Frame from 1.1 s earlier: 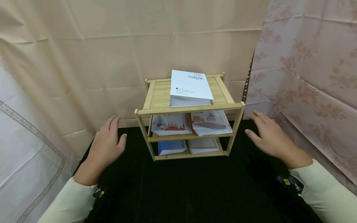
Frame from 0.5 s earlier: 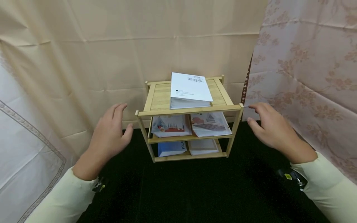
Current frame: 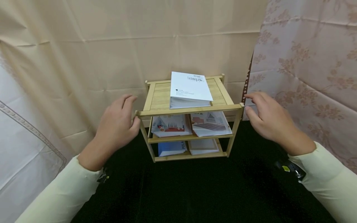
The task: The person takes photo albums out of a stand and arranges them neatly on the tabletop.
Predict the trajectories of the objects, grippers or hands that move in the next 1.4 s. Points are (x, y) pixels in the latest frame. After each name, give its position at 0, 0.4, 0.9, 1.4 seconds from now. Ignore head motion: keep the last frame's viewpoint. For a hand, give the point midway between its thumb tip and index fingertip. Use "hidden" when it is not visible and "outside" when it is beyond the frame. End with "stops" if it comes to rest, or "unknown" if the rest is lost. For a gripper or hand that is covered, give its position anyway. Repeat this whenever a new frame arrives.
left hand: (136, 106) (148, 105) (160, 103) (170, 102)
right hand: (245, 100) (237, 99) (225, 99) (214, 102)

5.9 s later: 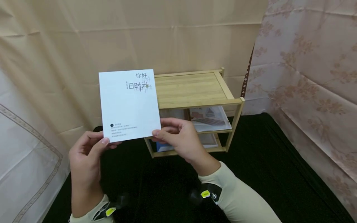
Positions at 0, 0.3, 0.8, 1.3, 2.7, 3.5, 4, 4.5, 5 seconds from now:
white photo album with black Chinese title: (129, 105) (119, 107) (96, 111) (102, 122) (117, 141) (118, 141) stops
left hand: (107, 136) (93, 139) (76, 146) (84, 151) (102, 158) (105, 157) (107, 157) (106, 157) (102, 152)
right hand: (156, 127) (144, 129) (125, 138) (126, 145) (133, 158) (136, 157) stops

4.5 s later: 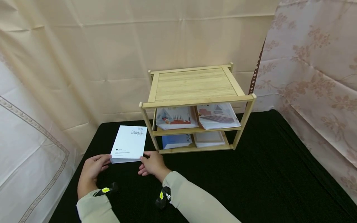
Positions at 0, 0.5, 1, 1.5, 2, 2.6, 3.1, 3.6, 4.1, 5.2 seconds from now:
left hand: (112, 154) (108, 149) (106, 140) (109, 134) (117, 128) (132, 127) (148, 130) (160, 132) (164, 132) (168, 132)
right hand: (142, 155) (143, 154) (144, 157) (149, 155) (158, 152) (179, 136) (187, 129) stops

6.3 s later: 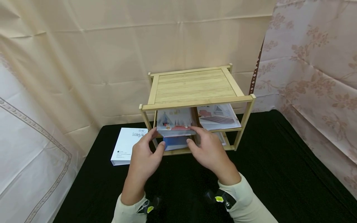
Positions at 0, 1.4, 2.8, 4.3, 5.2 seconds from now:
photo album with blue teepee illustration: (175, 121) (177, 125) (176, 132) (177, 151) (163, 171)
left hand: (161, 134) (158, 136) (162, 139) (164, 165) (150, 184)
right hand: (189, 133) (201, 138) (194, 145) (197, 167) (181, 188)

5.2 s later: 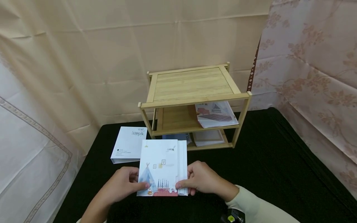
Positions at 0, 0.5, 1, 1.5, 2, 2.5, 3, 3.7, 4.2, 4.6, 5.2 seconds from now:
photo album with blue teepee illustration: (162, 168) (150, 173) (136, 177) (126, 180) (119, 183) (117, 185) stops
left hand: (149, 181) (136, 187) (122, 192) (110, 196) (104, 198) (103, 198) (102, 198) (103, 196) (105, 184) (120, 169) (145, 148)
right hand: (180, 184) (167, 190) (154, 195) (144, 198) (137, 201) (134, 201) (136, 202) (139, 203) (142, 199) (148, 191) (170, 172)

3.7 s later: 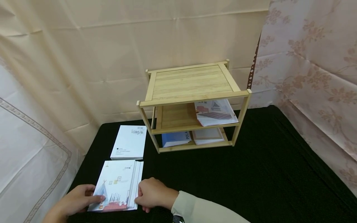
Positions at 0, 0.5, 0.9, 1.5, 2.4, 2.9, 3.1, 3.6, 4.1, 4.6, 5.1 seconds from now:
left hand: (102, 194) (105, 183) (119, 168) (145, 147) (177, 128) (188, 128) (193, 129) (196, 129) (201, 131) stops
right hand: (139, 202) (142, 197) (148, 190) (170, 171) (206, 140) (217, 131) (220, 128) (224, 122) (224, 122) (224, 124) (226, 126)

